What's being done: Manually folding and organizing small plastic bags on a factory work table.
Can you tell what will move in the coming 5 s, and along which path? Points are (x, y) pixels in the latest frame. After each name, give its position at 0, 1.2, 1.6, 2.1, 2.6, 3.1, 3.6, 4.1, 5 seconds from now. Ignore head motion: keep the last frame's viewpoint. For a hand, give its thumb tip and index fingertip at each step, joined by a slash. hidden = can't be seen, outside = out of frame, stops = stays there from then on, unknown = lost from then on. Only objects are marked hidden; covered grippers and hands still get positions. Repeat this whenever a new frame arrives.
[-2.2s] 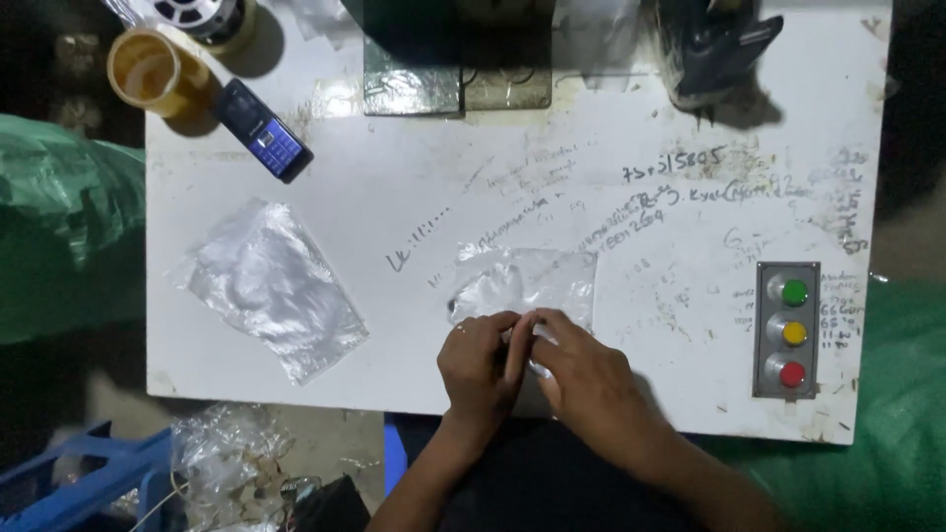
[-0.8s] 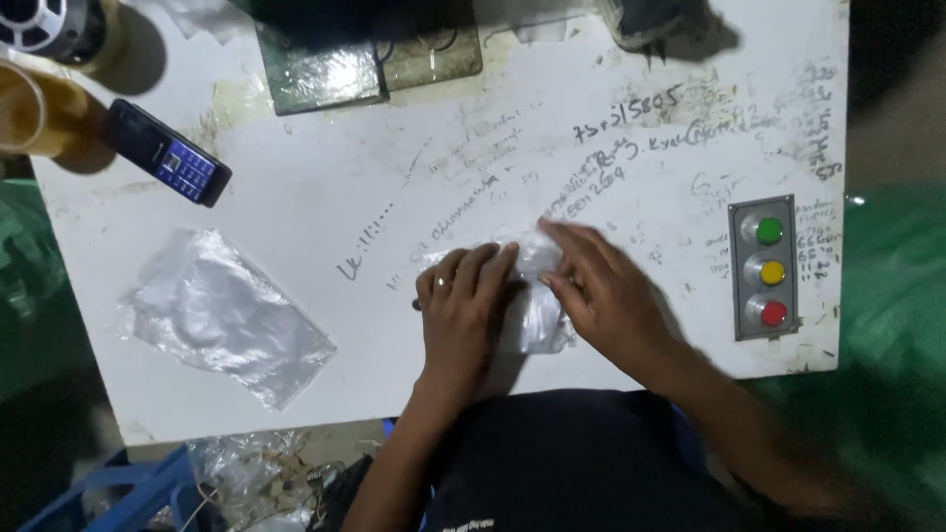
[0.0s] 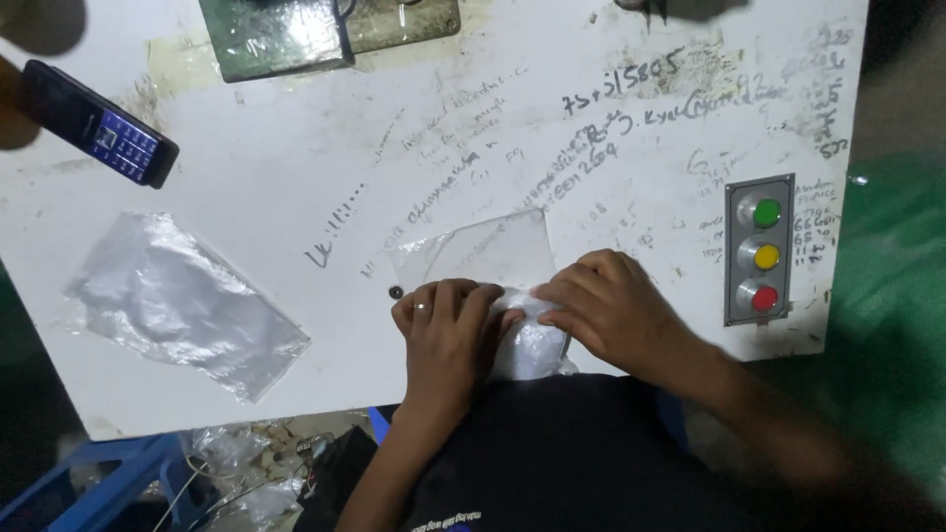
folded packet of plastic bags: (525, 334) (462, 271) (487, 258) (511, 275) (720, 303) hidden hidden hidden hidden
single clear plastic bag: (476, 254) (476, 254) (476, 254) (476, 254) (476, 254) (489, 259) (468, 241) (445, 223) (446, 163)
left hand: (513, 312)/(500, 300) (477, 298)/(475, 313) (523, 289)/(518, 299) (513, 269)/(490, 254) (518, 302)/(499, 266) (545, 303)/(533, 292) (603, 513)/(561, 493) outside (432, 228)/(414, 174)
right hand: (543, 321)/(539, 292) outside/(698, 2) (536, 272)/(548, 310) (513, 240)/(534, 191) (705, 319)/(736, 296) outside (518, 310)/(527, 276) (460, 315)/(460, 261) (525, 185)/(520, 165)

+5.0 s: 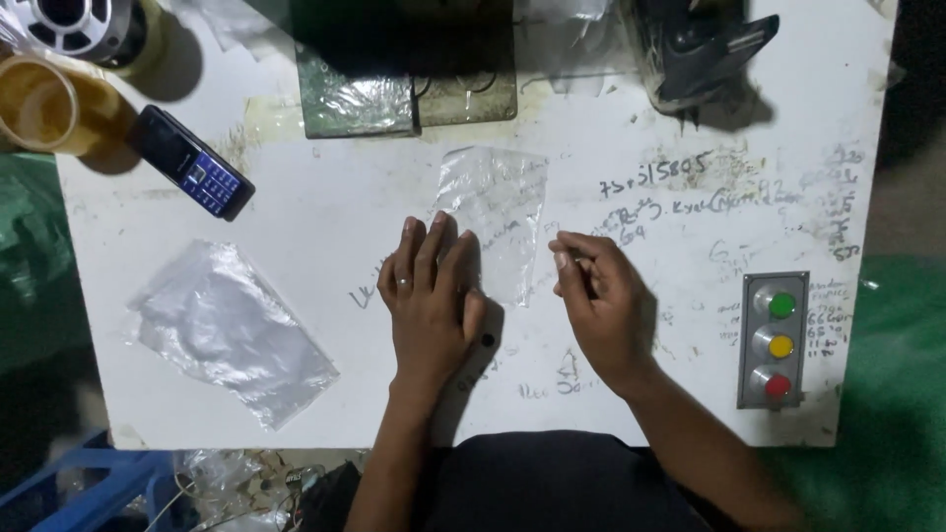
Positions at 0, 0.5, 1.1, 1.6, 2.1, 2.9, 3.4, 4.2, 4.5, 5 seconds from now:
single clear plastic bag: (491, 225) (497, 217) (497, 217) (497, 217) (497, 217) (497, 217) (497, 217) (517, 251) (528, 291) (548, 334)
bundle of translucent plastic bags: hidden hidden outside outside (749, 232) (533, 463) (577, 385) (694, 337) (667, 371) (564, 359)
bundle of translucent plastic bags: hidden hidden outside outside (360, 240) (360, 248) stops
left hand: (475, 283)/(465, 234) (491, 283)/(453, 239) outside outside (339, 223)/(260, 210) (536, 503)/(520, 418) (574, 391)/(559, 362) (527, 307)/(522, 302) (540, 336)/(528, 341) (546, 322)/(550, 337)
right hand: (568, 258)/(564, 240) (575, 256)/(576, 233) outside (625, 24)/(709, 22) (729, 272)/(807, 209) (581, 455)/(551, 449) (600, 413)/(619, 364) (706, 341)/(685, 308) (671, 382)/(658, 330) (611, 384)/(593, 350)

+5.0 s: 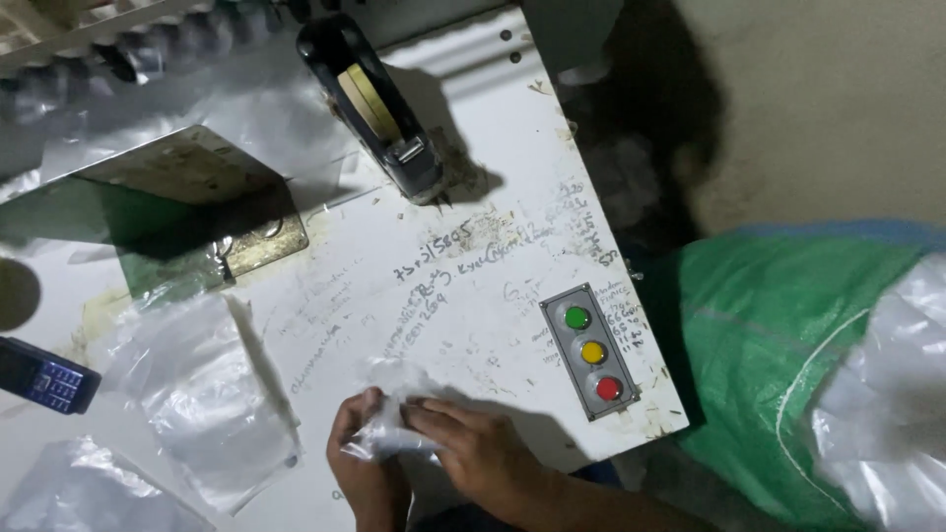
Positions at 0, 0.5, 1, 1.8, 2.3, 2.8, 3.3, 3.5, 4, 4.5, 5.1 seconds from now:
single clear plastic bag: (387, 411) (379, 379) (425, 356) (410, 427) (394, 446) (398, 479) (396, 480) (398, 480) (303, 473) (316, 450) (363, 438)
bundle of translucent plastic bags: (396, 429) (391, 388) (425, 359) (398, 435) (381, 454) (384, 487) (379, 488) (381, 489) (271, 493) (286, 470) (339, 451)
left hand: (375, 401)/(389, 413) (394, 393)/(389, 388) (431, 399)/(431, 381) (394, 430)/(390, 427) (374, 443)/(367, 440) (368, 462)/(360, 456) (360, 463)/(353, 468) (362, 457)/(349, 462) (288, 521)/outside (314, 497)/(310, 511) (340, 474)/(337, 486)
right hand: (440, 436)/(411, 412) (442, 438)/(416, 402) (470, 364)/(466, 341) (421, 470)/(413, 412) (419, 488)/(392, 457) (397, 464)/(386, 436) (382, 454)/(387, 443) (379, 452)/(383, 444) (392, 163)/(400, 155) (440, 174)/(460, 193) (355, 446)/(387, 451)

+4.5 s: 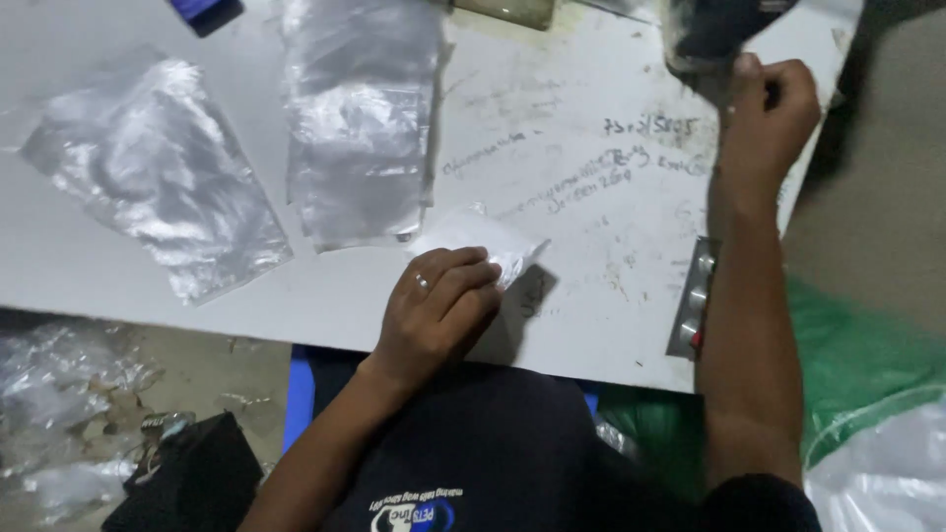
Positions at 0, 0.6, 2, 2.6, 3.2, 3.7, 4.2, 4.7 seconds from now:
single clear plastic bag: (480, 248) (519, 262) hidden hidden hidden hidden hidden hidden
bundle of translucent plastic bags: (480, 248) (519, 262) hidden hidden hidden hidden hidden hidden
bundle of translucent plastic bags: (359, 118) (359, 118) (387, 92) (476, 340) (487, 339) (477, 266) (560, 249) (557, 268)
left hand: (499, 290)/(488, 299) (530, 284)/(516, 291) (389, 112)/(371, 97) (458, 368)/(437, 388) (478, 346)/(458, 303) (468, 287)/(469, 279) (240, 252)/(210, 256) (237, 214)/(201, 230)
right hand: (746, 64)/(744, 97) (538, 267)/(546, 289) unknown

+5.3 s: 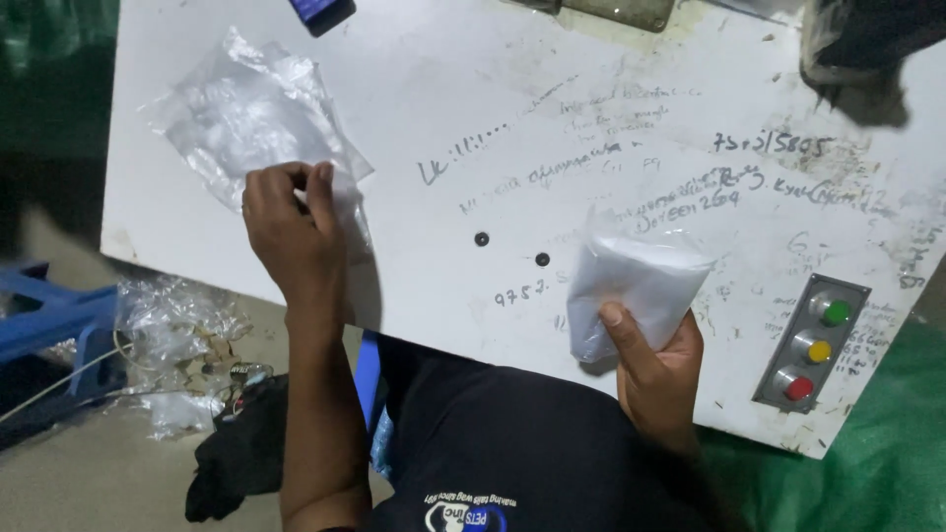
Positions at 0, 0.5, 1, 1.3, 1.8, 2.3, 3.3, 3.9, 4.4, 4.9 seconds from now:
bundle of translucent plastic bags: (633, 288) (638, 288) (644, 290) (633, 291) (583, 312) (558, 284) (589, 236) (620, 243) (597, 253) (589, 294)
single clear plastic bag: (303, 148) (366, 145) (383, 156) (366, 174) (415, 210) (543, 256) (588, 227) (620, 243) (597, 253) (590, 291)
single clear plastic bag: hidden (370, 137) (394, 149) (383, 168) (422, 179) stops
left hand: (322, 163)/(311, 182) (360, 178)/(342, 189) (387, 166)/(374, 182) (401, 171)/(380, 182) (459, 222)/(437, 232) (559, 245)/(555, 264) (650, 276)/(632, 276) (616, 268)/(614, 253) (605, 271)/(587, 235) (582, 289)/(573, 278)
right hand: (605, 309)/(637, 262) (609, 309)/(638, 267) (616, 311)/(642, 275) (607, 315)/(632, 282) (573, 344)/(591, 302) (580, 313)/(580, 298) (613, 304)/(602, 300) (687, 275)/(681, 249) (641, 260)/(639, 230) (582, 333)/(627, 270)

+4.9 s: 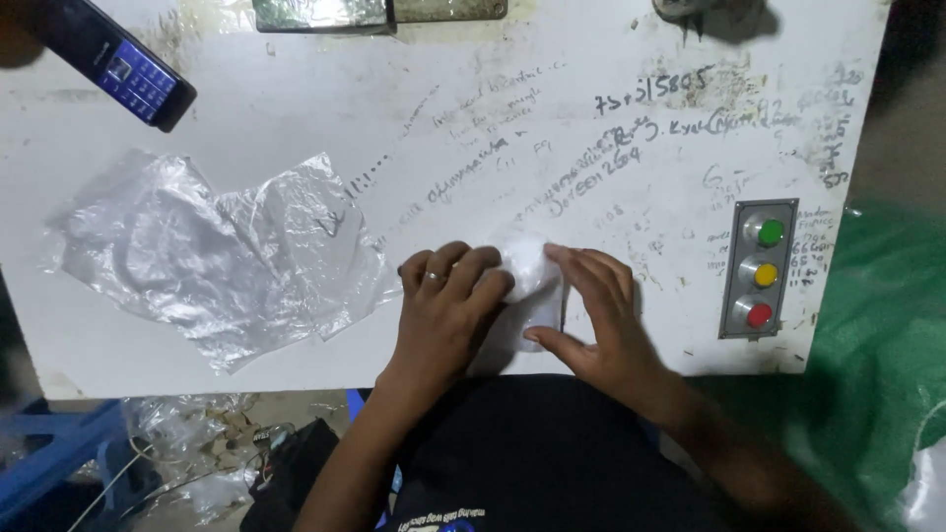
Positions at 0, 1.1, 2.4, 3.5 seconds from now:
bundle of translucent plastic bags: (520, 296) (490, 319) (459, 277) (497, 301)
single clear plastic bag: (520, 293) (490, 316) (459, 277) (497, 301)
left hand: (511, 293)/(500, 284) (475, 295)/(468, 289) (493, 324)/(487, 330) (494, 289)/(469, 265)
right hand: (528, 333)/(548, 262) (511, 302)/(514, 287) outside/(767, 0) (500, 274)/(525, 217)

